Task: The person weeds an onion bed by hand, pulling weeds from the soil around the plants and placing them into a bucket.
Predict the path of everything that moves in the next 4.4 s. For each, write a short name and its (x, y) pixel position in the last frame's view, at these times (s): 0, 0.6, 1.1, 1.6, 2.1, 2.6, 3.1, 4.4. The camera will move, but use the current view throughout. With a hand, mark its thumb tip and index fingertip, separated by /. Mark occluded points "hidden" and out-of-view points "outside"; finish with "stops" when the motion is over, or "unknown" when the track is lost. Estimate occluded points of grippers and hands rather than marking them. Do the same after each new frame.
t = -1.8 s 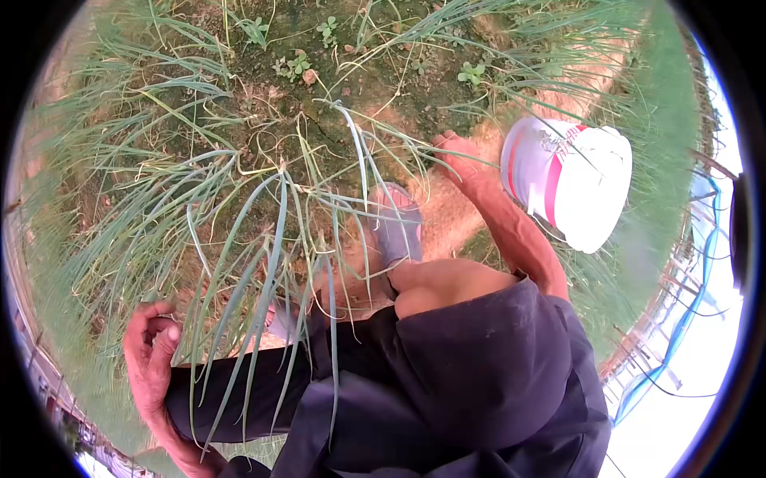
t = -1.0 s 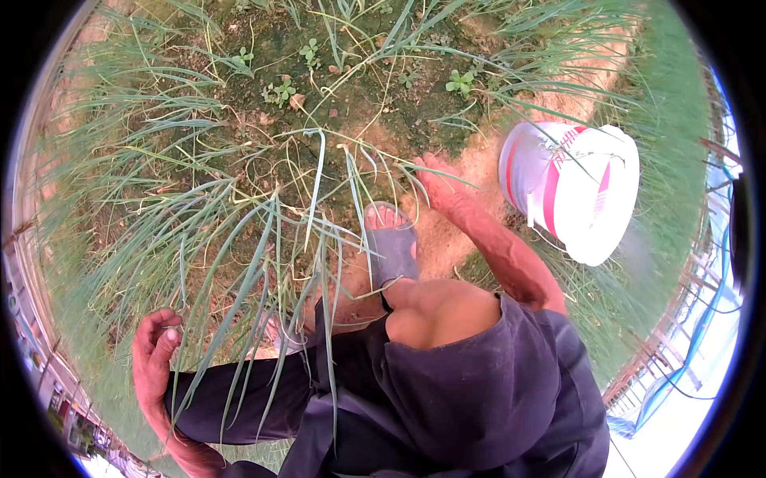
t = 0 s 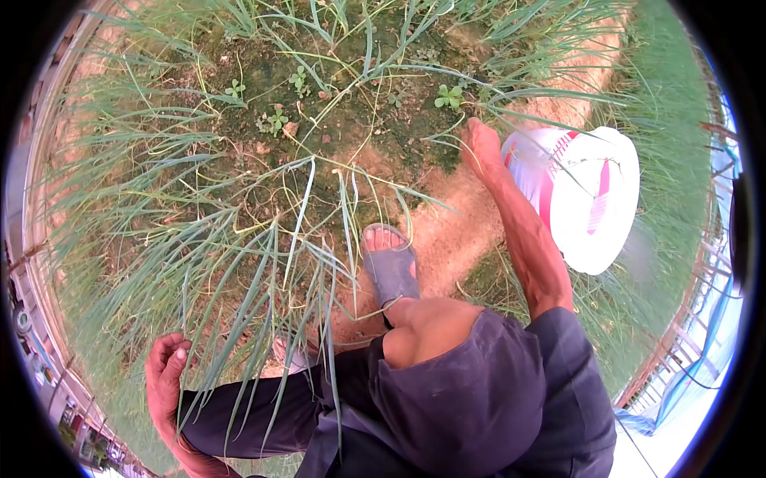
bunch of small green weeds: (449, 97) (454, 82) (487, 65) hidden hidden hidden hidden hidden
left hand: (182, 351)/(178, 337) (179, 343)/(180, 337) (177, 335)/(179, 332) (179, 341)/(180, 338) (179, 336)/(180, 334) (179, 338)/(181, 338) (180, 344)/(181, 342) (183, 348)/(180, 341)
right hand: (464, 131)/(471, 131) (449, 99)/(455, 95) (472, 75)/(477, 81) (467, 68)/(473, 74) (435, 54)/(447, 61) (434, 57)/(438, 56) (447, 56)/(452, 61) (423, 83)/(424, 85)

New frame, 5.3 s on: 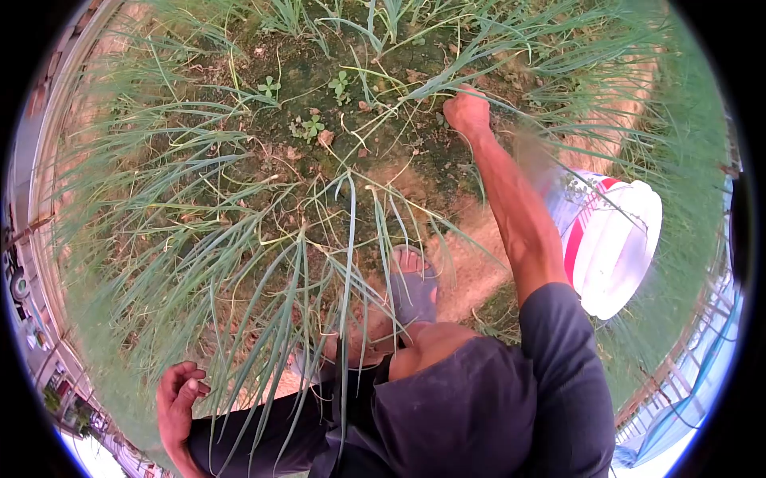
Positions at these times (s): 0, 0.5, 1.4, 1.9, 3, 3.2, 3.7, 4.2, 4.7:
white bucket with red stripes: (603, 239) (603, 239) (603, 239) (603, 239) (611, 243) (634, 221) (646, 142) (640, 130) (640, 130)
left hand: (196, 381)/(191, 366) (197, 425)/(191, 407) (222, 452)/(217, 423) (247, 407)/(244, 354) (280, 453)/(269, 437) (271, 439)/(261, 409) (277, 400)/(254, 341) (245, 415)/(211, 352) (186, 464)/(166, 419)
right hand: (456, 99)/(457, 97) (483, 107)/(482, 101) (446, 88)/(451, 80) (500, 82)/(499, 80) (603, 280)/(623, 279) (639, 256)/(660, 246) (657, 163)/(670, 153) (519, 154)/(512, 144) (319, 59)/(315, 52)

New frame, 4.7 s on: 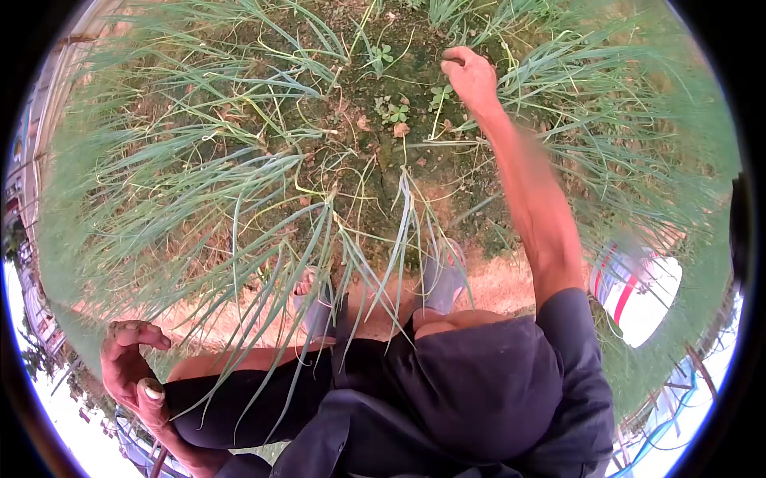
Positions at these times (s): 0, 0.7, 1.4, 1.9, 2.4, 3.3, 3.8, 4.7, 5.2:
bunch of small green weeds: hidden hidden hidden (381, 58) (395, 37) (327, 118) (346, 110) (407, 44) (391, 8)
left hand: (153, 393)/(133, 325) (171, 376)/(159, 317) (171, 370)/(169, 316) (156, 373)/(165, 330) (162, 390)/(179, 361) (187, 421)/(201, 390) (197, 433)/(208, 401) (376, 119)/(353, 119) (379, 112)/(338, 105)
right hand: (447, 67)/(447, 57) (435, 107)/(440, 102) (387, 118)/(389, 117) (383, 63)/(375, 48) (387, 47)/(389, 45) (347, 119)/(338, 112) (356, 120)/(357, 120) (413, 55)/(415, 51) (407, 14)/outside

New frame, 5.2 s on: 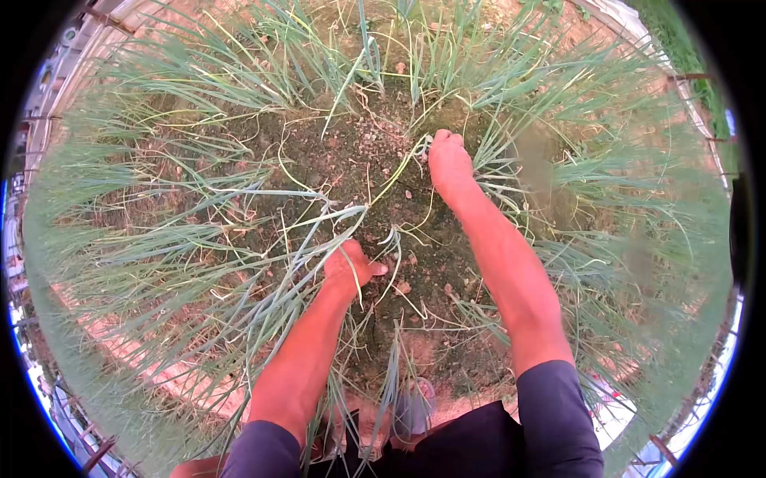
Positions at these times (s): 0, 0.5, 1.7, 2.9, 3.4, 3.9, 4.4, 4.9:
bunch of small green weeds: (426, 146) (447, 139) (454, 107) (437, 93) (442, 110) (414, 135) (407, 123) (396, 116)
left hand: (387, 272)/(348, 247) (386, 273)/(351, 250) (385, 273)/(353, 268) (378, 266)/(355, 235) (379, 268)/(359, 242) stops
right hand: (440, 157)/(449, 138) (447, 140)/(446, 139) (452, 100)/(451, 107) (443, 96)/(445, 96) (434, 112)/(436, 111) (417, 144)/(414, 130) (416, 126)/(405, 115) (402, 120)/(399, 111)

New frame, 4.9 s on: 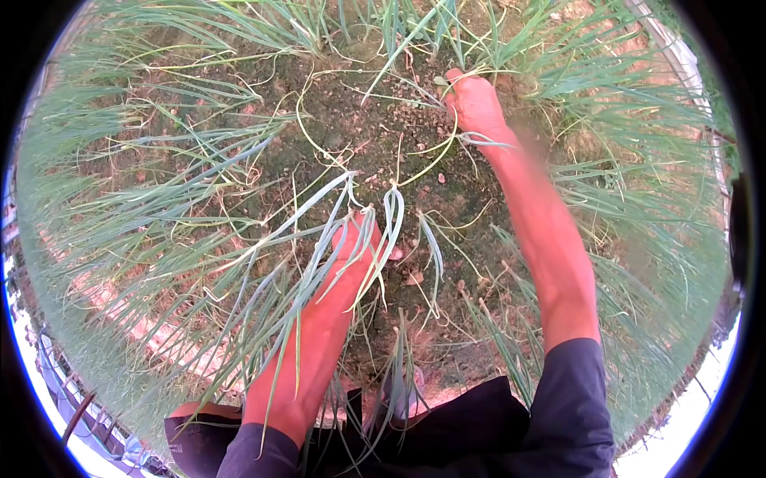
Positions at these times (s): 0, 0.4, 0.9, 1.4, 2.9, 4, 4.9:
bunch of small green weeds: (444, 86) (435, 87) (406, 95) (404, 82) (416, 16) (383, 15) (393, 26)
left hand: (394, 250)/(375, 219) (393, 250)/(375, 221) (398, 255)/(378, 221) (392, 250)/(376, 224) (394, 240)/(381, 232) (386, 230)/(376, 230) (397, 245)/(375, 226)
right hand: (450, 92)/(449, 81) (433, 91)/(442, 93) (419, 93)/(422, 87) (419, 87)/(421, 76) (417, 19)/(417, 9) (384, 19)/(379, 11) (399, 25)/(402, 26)

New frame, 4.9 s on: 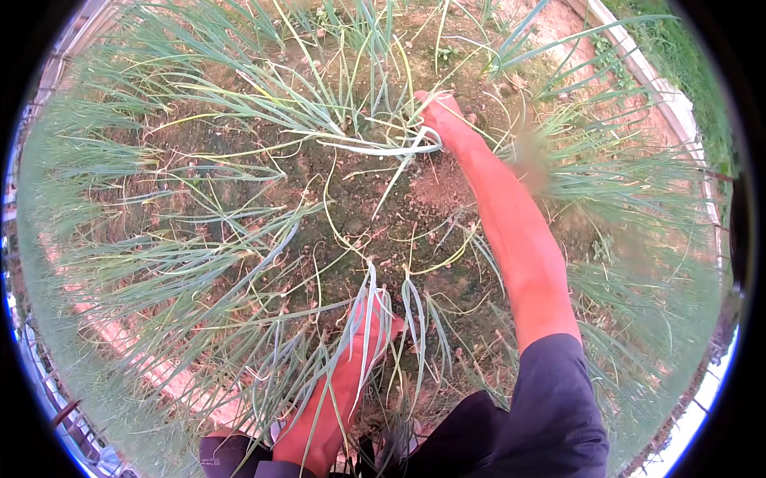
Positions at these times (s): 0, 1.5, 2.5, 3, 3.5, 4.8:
bunch of small green weeds: (414, 110) (529, 94) (544, 99) (505, 75) (507, 76) (494, 78)
left hand: (405, 319)/(385, 300) (404, 326)/(379, 317) (405, 329)/(383, 317) stops
right hand: (419, 110)/(422, 110) (537, 102)/(531, 105) (531, 97)/(533, 102) (499, 80)/(504, 70) (494, 72)/(508, 75) (494, 74)/(500, 84)

